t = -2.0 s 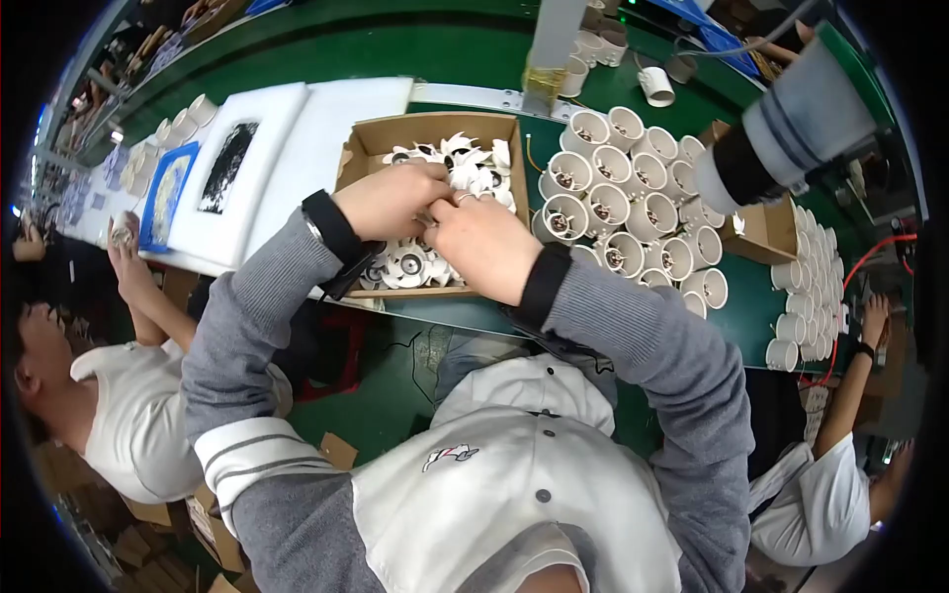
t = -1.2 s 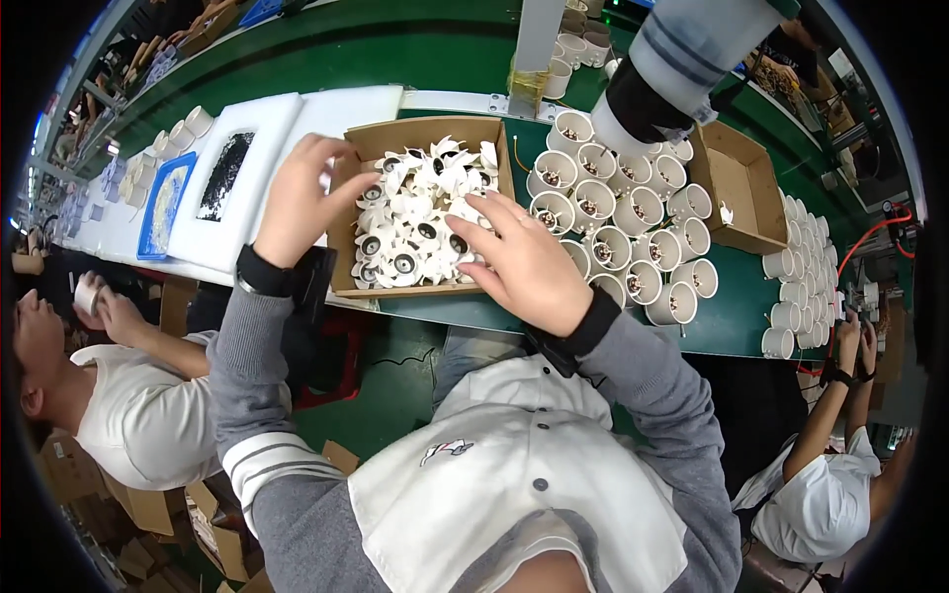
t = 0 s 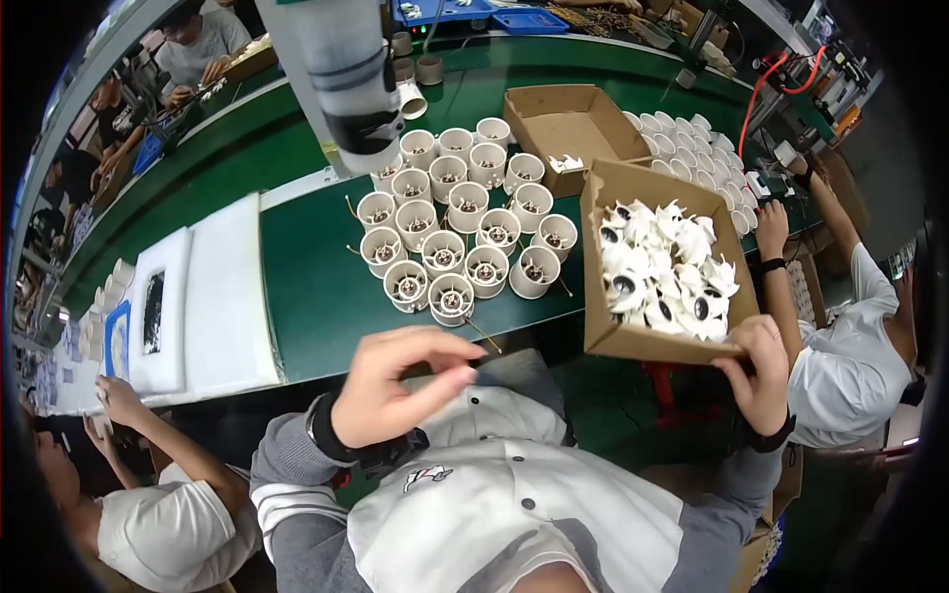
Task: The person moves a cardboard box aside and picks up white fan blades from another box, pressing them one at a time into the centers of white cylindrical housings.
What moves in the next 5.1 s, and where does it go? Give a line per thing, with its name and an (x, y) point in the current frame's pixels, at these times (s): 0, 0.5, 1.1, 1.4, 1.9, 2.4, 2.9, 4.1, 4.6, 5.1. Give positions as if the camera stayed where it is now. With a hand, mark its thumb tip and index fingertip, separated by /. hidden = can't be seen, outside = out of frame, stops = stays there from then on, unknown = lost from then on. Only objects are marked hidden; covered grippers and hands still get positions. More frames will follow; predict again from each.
brown cardboard box: (667, 267) (650, 102) (614, 94) (608, 84) (629, 80) (680, 86) (544, 433) (225, 80) (235, 94) (235, 94)
translucent dispenser with green lid: (350, 74) (366, 28) (351, 27) (357, 24) (370, 30) (399, 24) (403, 115) stops
pile of white fan blades: (664, 270) (652, 106) (570, 110) (559, 122) (570, 130) stops
left hand: (456, 378)/(472, 357) (421, 35)/(383, 9) (394, 28)/(378, 10) (402, 28)/(377, 5) (404, 28)/(378, 1) (437, 36)/outside outside/(392, 555) (201, 109)/(190, 99) (200, 71)/(188, 69) (453, 319)/(431, 284)
right hand: (721, 362)/(739, 344) (708, 128)/(706, 104) (606, 34)/(620, 32) (573, 19)/(587, 16) (583, 22)/(601, 11) (697, 34)/(712, 37) (646, 388)/(674, 377) (525, 215)/(527, 190) (551, 166)/(546, 154) (585, 121)/(578, 113)

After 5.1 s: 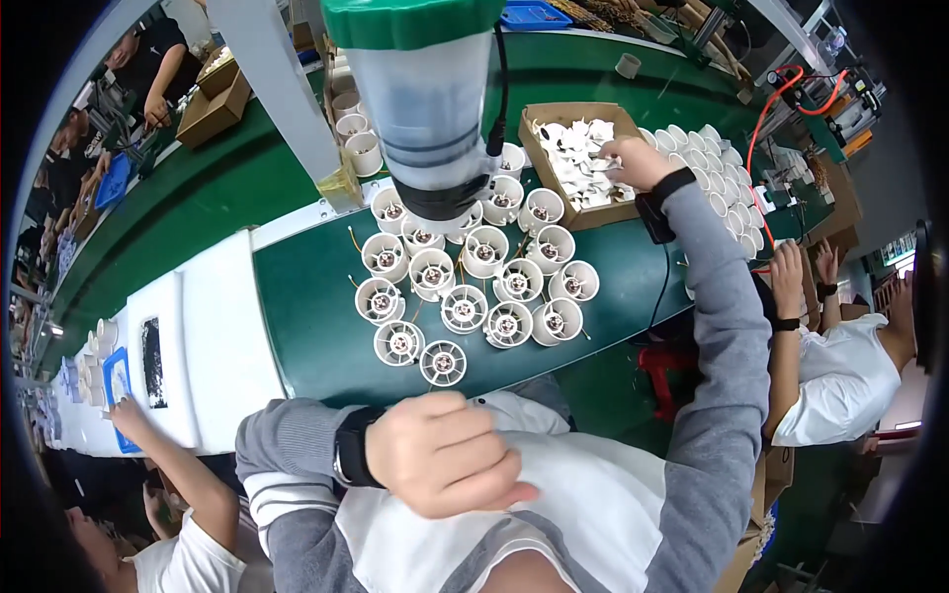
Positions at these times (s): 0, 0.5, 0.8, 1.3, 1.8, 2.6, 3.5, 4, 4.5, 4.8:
white fan blade: hidden (610, 238) (535, 379) (527, 379) (439, 367) hidden (448, 355) stops
white fan blade: hidden hidden hidden hidden hidden hidden hidden (593, 286) (387, 365) (381, 359)
white cylindrical housing: (397, 342) (397, 342) (397, 342) (397, 342) (397, 342) (397, 342) (397, 342) (396, 346) (387, 367) (384, 361)
left hand: (521, 476)/(504, 457) (545, 435)/(547, 410) (537, 414)/(533, 377) (496, 420)/(489, 393) (421, 396)/(392, 363) (447, 388)/(427, 353) (420, 376)/(405, 357) (412, 368)/(373, 341) (392, 385)/(358, 363) (392, 382)/(356, 359)
right hand: (611, 165)/(603, 154) (622, 255)/(608, 232) (564, 383)/(532, 363) (531, 400)/(516, 368) (443, 381)/(431, 365) (446, 375)/(444, 366) (611, 191)/(597, 180) (590, 312)/(563, 273) (382, 377)/(369, 366) (378, 377)/(374, 369)

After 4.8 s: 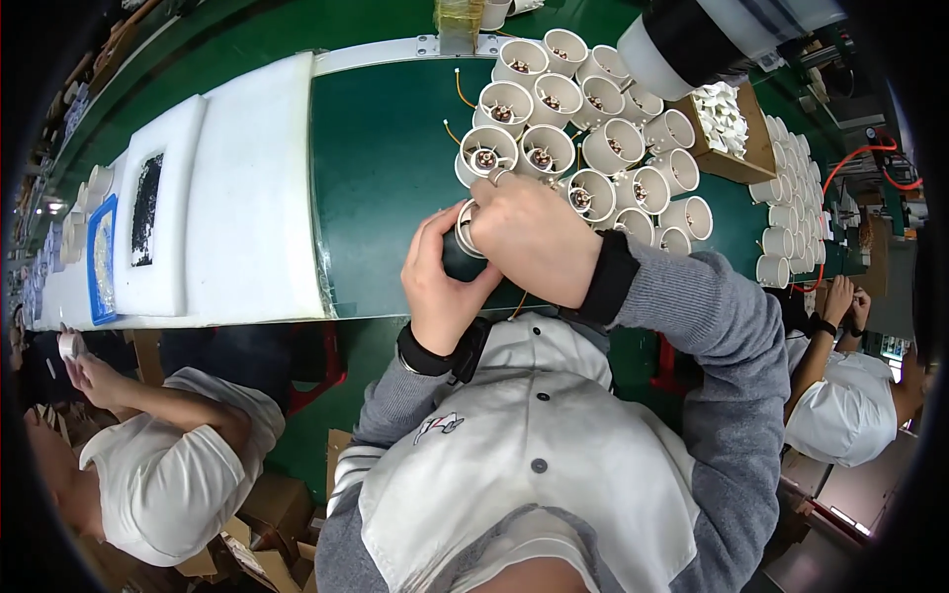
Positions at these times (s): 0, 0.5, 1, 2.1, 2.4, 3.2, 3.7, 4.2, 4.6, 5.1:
translucent dispenser with green lid: (719, 33) (719, 33) (719, 33) (719, 33) (719, 33) (719, 33) (719, 33) (719, 33) (719, 33) (726, 10)
white fan blade: hidden hidden hidden hidden hidden (601, 285) (448, 165) (445, 153) (451, 142) (451, 142)
white cylindrical housing: (486, 156) (486, 156) (484, 156) (473, 155) (475, 156) (461, 165) (450, 167) (443, 157) (449, 149) (449, 149)
left hand: (497, 255)/(462, 211) (442, 194)/(419, 132) (510, 181)/(504, 121) (506, 173)/(490, 117) (509, 173)/(493, 117) (482, 187)/(465, 133) (461, 189)/(444, 141) (472, 177)/(455, 118) (486, 130)/(468, 62) (740, 39)/outside
right hand: (493, 240)/(491, 228) (736, 142)/(732, 127) (701, 123)/(703, 103) (721, 127)/(727, 123) (730, 133)/(735, 125) (645, 294)/(638, 243) (470, 177)/(465, 154) (613, 238)/(609, 227) (716, 130)/(713, 122) (719, 122)/(713, 114)

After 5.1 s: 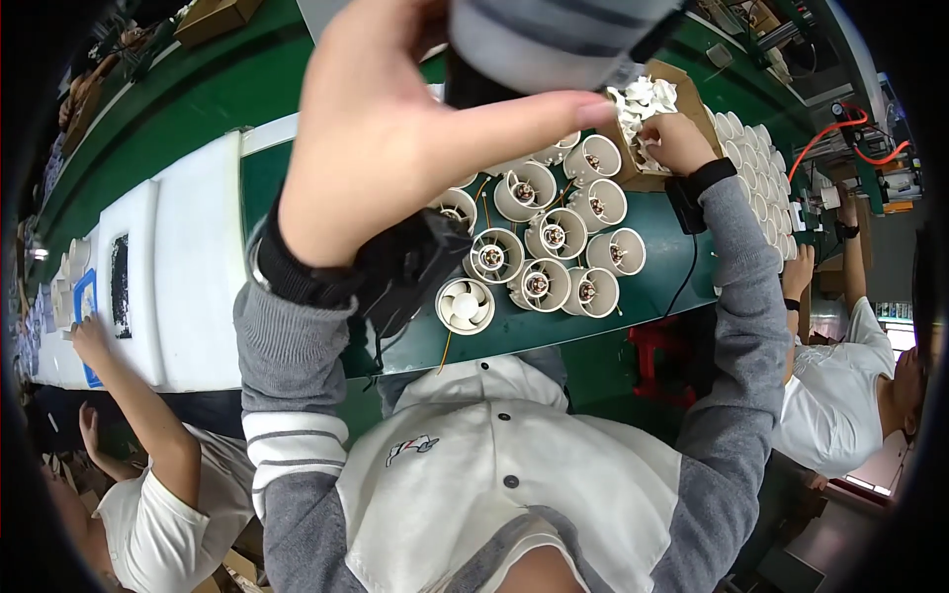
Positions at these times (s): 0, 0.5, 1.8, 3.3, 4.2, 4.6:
translucent dispenser with green lid: (549, 44) (148, 105) (180, 79) (195, 89) (170, 78) (173, 75)
left hand: (558, 96)/outside (163, 117)/(125, 107) (228, 94)/(176, 49) (221, 103)/(165, 63) (230, 82)/(176, 51) (238, 80)/(181, 46)
right hand: (654, 142)/(647, 133) (427, 161)/(408, 151) (639, 94)/(637, 85) (413, 118)/(410, 108) (646, 106)/(646, 91) (653, 118)/(642, 104)

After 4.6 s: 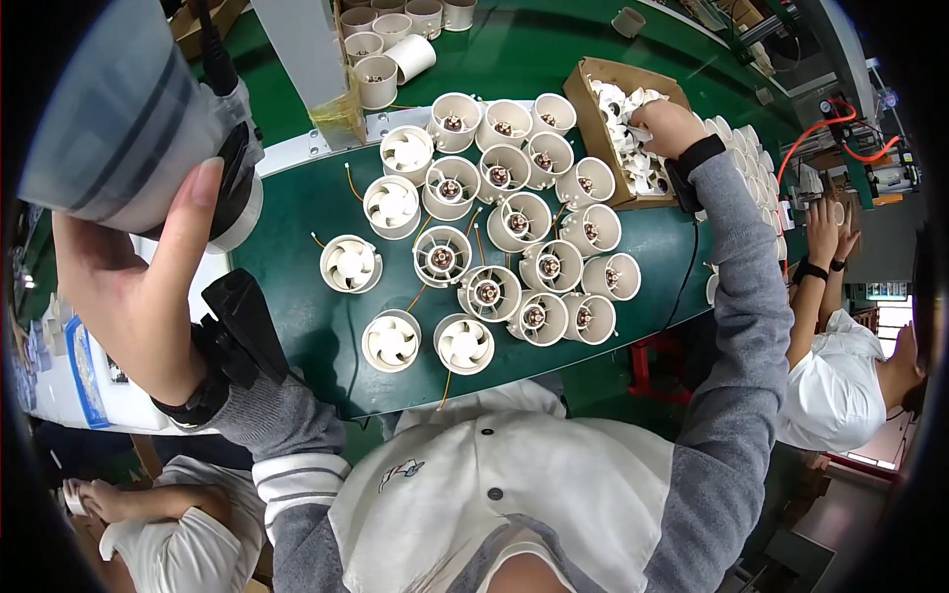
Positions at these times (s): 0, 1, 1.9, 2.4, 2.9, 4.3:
translucent dispenser with green lid: (136, 126) (147, 173) (146, 206) (145, 210) (145, 214) (149, 123)
white fan blade: hidden (480, 180) (437, 181) (437, 183) (437, 183) (448, 179)
left hand: (200, 166)/(129, 123) (167, 199)/(120, 166) (181, 232)/(125, 192) unknown
right hand: (646, 137)/(635, 123) (485, 195)/(471, 156) (444, 193)/(427, 179) (448, 188)/(426, 174) (447, 183)/(435, 169) (664, 140)/(658, 122)

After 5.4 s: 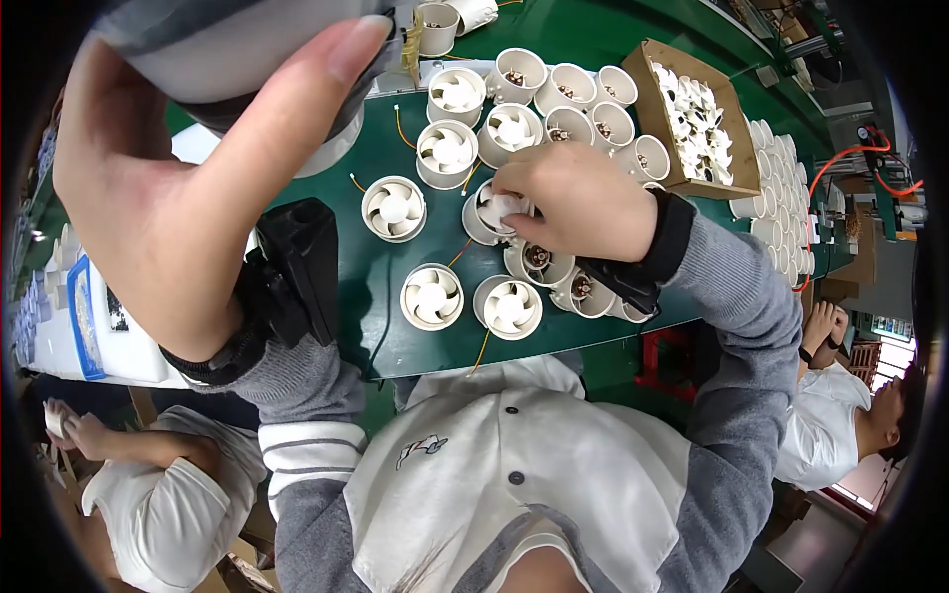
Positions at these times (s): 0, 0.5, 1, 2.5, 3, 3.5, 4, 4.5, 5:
translucent dispenser with green lid: (237, 56) (228, 52) (214, 21) (244, 36) (243, 82) (253, 75) (263, 66) (256, 25) outside
white fan blade: hidden hidden hidden (642, 267) (549, 255) (542, 250) (562, 266) (584, 249) (606, 233)
left hand: (281, 86)/(201, 33) (293, 50)/(200, 6) (247, 74)/(178, 43) (278, 87)/(213, 39) (330, 100)/(278, 42) (349, 90)/(306, 39) (377, 86)/(324, 30) (296, 84)/(226, 34) (377, 45)/outside
right hand: (523, 212)/(517, 194) (533, 202)/(534, 192) (700, 114)/(698, 105) (610, 282)/(600, 245) (559, 264)/(551, 239) (558, 253)/(552, 246) (556, 257)/(559, 256) (573, 247)/(578, 244) (695, 152)/(695, 137)

